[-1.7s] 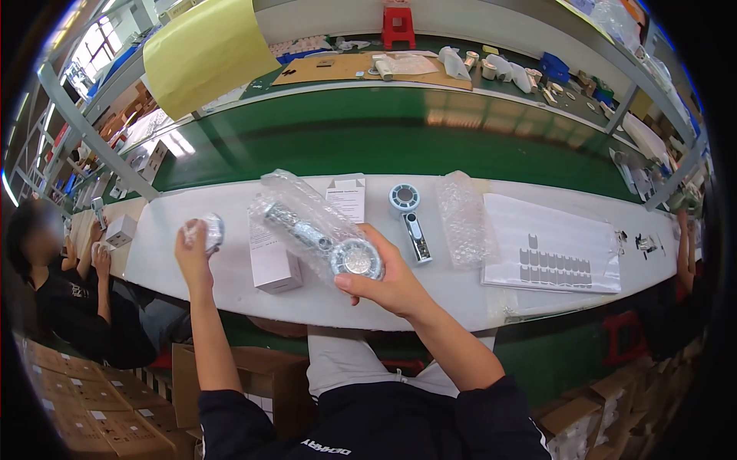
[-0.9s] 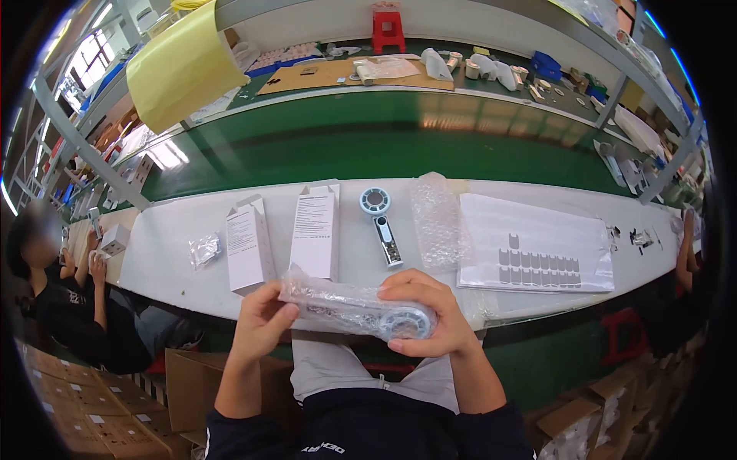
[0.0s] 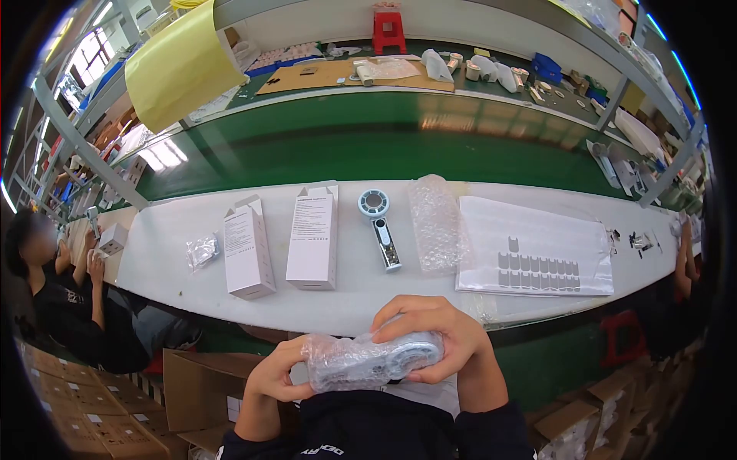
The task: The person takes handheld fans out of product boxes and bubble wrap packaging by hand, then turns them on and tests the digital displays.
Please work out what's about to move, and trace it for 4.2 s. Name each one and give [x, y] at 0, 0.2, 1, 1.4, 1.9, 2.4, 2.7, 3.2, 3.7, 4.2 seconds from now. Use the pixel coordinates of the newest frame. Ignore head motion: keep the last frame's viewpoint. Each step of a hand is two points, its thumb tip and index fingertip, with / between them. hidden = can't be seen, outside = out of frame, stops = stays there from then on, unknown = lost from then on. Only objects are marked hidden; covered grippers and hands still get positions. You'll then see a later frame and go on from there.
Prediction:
light blue handheld fan: [380, 359] [373, 347] [246, 318] [222, 289] [203, 288] [215, 262] [210, 274] [297, 286] [352, 286] [384, 173]
light blue handheld fan: [380, 225] [380, 225] [380, 225] [380, 225] [380, 225] [380, 225] [380, 225] [380, 225] [380, 218] [447, 155]
bubble wrap sleeve: [366, 360] [362, 351] [282, 243] [283, 247] [264, 244] [275, 257] [267, 240] stops
left hand: [317, 382]/[329, 355] [324, 381]/[330, 350] [246, 346]/[252, 324] [229, 319]/[226, 303] [219, 318]/[210, 301] [226, 296]/[212, 281] [222, 308]/[207, 287] [300, 310]/[322, 302] [355, 302]/[366, 299] [388, 192]/[394, 193]
right hand: [412, 376]/[380, 342] [393, 360]/[367, 318] [298, 182]/[297, 181] [260, 204]/[261, 193] [253, 198]/[250, 180] [261, 255]/[261, 249] [226, 264]/[222, 233] [329, 269]/[336, 246] [378, 243]/[384, 210] [448, 176]/[441, 154]

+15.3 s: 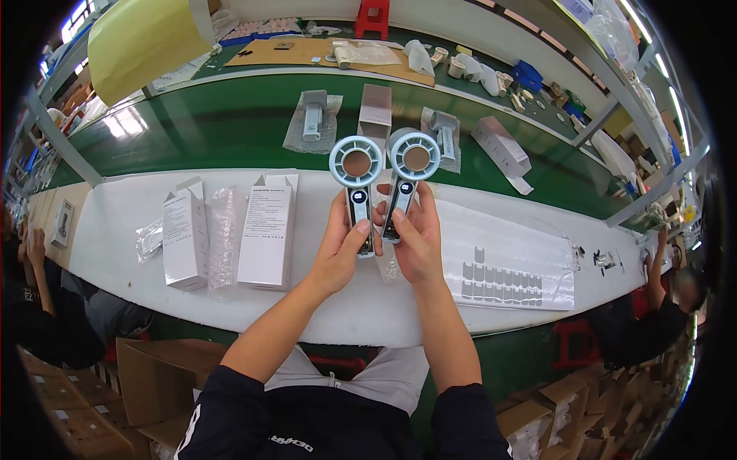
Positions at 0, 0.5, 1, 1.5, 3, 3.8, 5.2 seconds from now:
light blue handheld fan: hidden [367, 196] hidden hidden [87, 203] [207, 214] [376, 129]
light blue handheld fan: [405, 184] [411, 193] [595, 407] hidden [509, 232] [341, 198] [495, 127]
bubble wrap sleeve: [225, 239] [225, 239] [225, 239] [225, 239] [225, 239] [202, 221] [372, 136]
bubble wrap sleeve: [388, 255] [388, 255] [388, 255] [388, 255] [388, 255] [348, 191] [495, 131]
right hand: [395, 213]/[407, 174] [393, 213]/[402, 187] [588, 421]/[603, 391] unknown

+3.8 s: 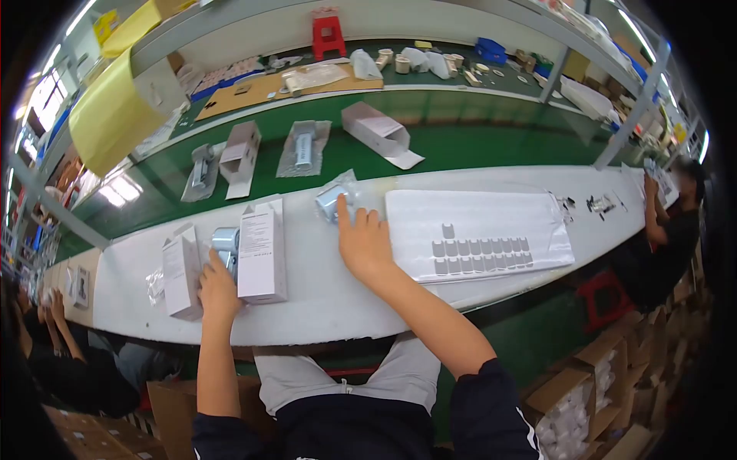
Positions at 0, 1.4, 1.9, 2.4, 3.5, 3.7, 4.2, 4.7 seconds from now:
light blue handheld fan: [226, 247] [350, 141] stops
light blue handheld fan: [334, 204] [449, 110] [423, 139] stops
bubble wrap sleeve: [223, 253] [350, 147] stops
bubble wrap sleeve: [340, 198] [449, 113] [425, 144] stops
white product box: [182, 274] [182, 274] [160, 281] [118, 345] [198, 306] [201, 306] [193, 313] [212, 313]
small clear accessory bag: [155, 284] [155, 284] [155, 284] [153, 284] [209, 307] [216, 308] [191, 304] hidden
left hand: [231, 276]/[210, 254] [348, 148]/[346, 134] [170, 288]/[137, 273] [149, 372]/[104, 367] [203, 344]/[163, 309] [208, 351]/[167, 310] [214, 352]/[163, 318] [226, 352]/[171, 333]
right hand: [342, 239]/[343, 197] [437, 133]/[437, 113] [188, 291]/[181, 275] [157, 304]/[148, 291] [203, 324]/[200, 309] [216, 327]/[199, 308] [196, 326]/[186, 304] [220, 357]/[191, 333]

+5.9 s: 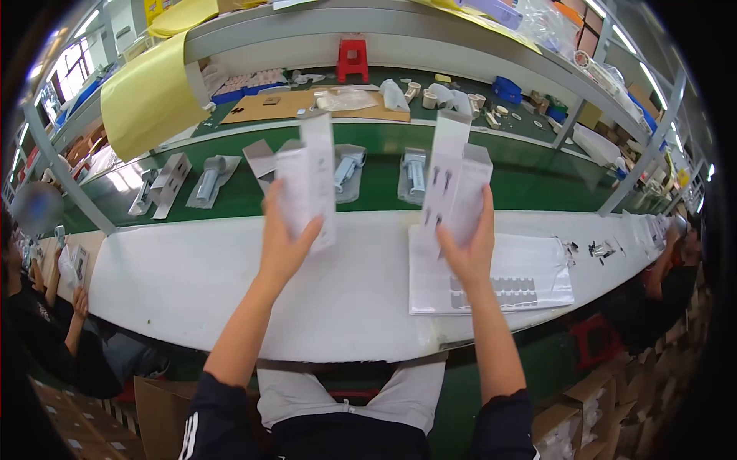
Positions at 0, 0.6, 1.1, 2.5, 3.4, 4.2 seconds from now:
white product box: [306, 190] [359, 175] [348, 162] stops
white product box: [456, 193] [454, 177] [435, 166] stops
pair of white product boxes: hidden hidden [157, 399] [236, 429] [233, 429] [142, 429]
left hand: [319, 224]/[289, 185] [386, 174]/[366, 151] [232, 325]/[231, 314] [248, 423]/[238, 434] [243, 428]/[241, 435] [150, 441]/[150, 452]
right hand: [438, 233]/[481, 192] [449, 172]/[462, 163] [362, 252]/[350, 237] [182, 349]/[175, 333] [182, 352]/[174, 336] [164, 351]/[154, 340]

